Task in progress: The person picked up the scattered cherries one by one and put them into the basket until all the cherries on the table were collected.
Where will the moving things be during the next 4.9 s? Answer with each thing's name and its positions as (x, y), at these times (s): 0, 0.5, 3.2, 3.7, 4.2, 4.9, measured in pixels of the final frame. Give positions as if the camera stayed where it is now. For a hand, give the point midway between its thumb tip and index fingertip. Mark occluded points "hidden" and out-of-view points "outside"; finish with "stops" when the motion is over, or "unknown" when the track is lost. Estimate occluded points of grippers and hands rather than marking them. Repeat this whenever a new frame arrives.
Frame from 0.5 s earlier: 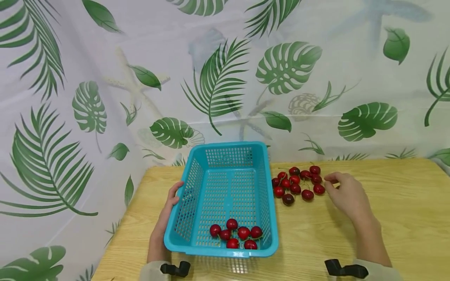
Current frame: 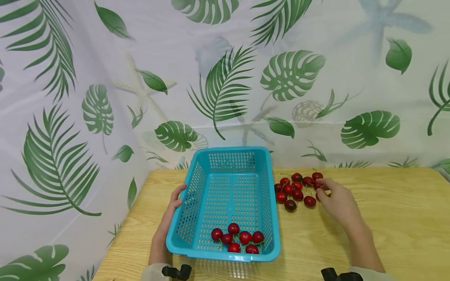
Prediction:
red cherry: (309, 201) (309, 201) (307, 203) (304, 199) (306, 194) (291, 182)
right hand: (316, 181) (315, 179) (314, 198) (311, 197) (312, 193) (301, 183)

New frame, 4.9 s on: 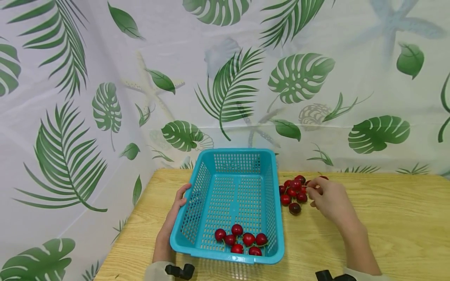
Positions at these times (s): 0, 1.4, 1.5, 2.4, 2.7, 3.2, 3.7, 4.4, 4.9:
red cherry: (296, 185) (255, 228) (255, 228) (260, 227) stops
right hand: (307, 186) (261, 219) (262, 219) (257, 215) (260, 203) (296, 182) (323, 187) (326, 191) (330, 193)

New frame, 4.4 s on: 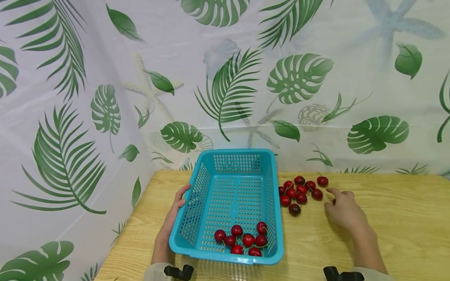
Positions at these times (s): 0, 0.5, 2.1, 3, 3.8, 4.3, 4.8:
red cherry: (335, 202) (335, 202) (325, 193) (257, 192) (237, 232) stops
right hand: (326, 191) (330, 193) (330, 205) (269, 200) (251, 222) (254, 221) (256, 225)

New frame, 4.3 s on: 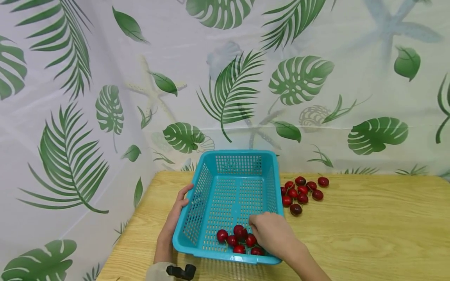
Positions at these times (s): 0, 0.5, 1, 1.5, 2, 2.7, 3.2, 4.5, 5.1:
red cherry: (242, 233) (240, 233) (239, 237) (237, 238) (238, 238) (238, 238) (245, 225) stops
right hand: (256, 221) (258, 225) (257, 229) (257, 233) (258, 231) (258, 230) (258, 214) (303, 185) (307, 192)

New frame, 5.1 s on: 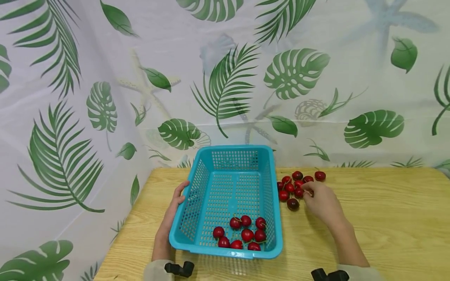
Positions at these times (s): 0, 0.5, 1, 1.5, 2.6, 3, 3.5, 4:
red cherry: hidden (313, 188) (315, 186) (322, 188) hidden hidden (268, 196) (243, 202)
right hand: (304, 186) (307, 177) (309, 178) (312, 184) (306, 174) (293, 177) (269, 188) (252, 201)

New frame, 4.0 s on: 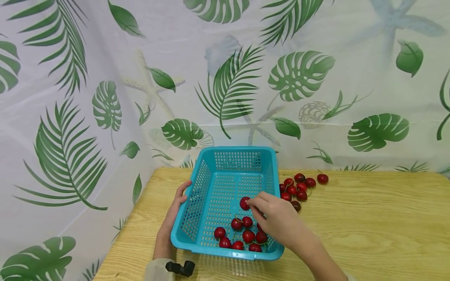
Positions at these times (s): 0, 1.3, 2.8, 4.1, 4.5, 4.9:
red cherry: (245, 203) (255, 216) hidden (259, 214) stops
right hand: (254, 203) (265, 212) (259, 197) (302, 193) (301, 197) (304, 197)

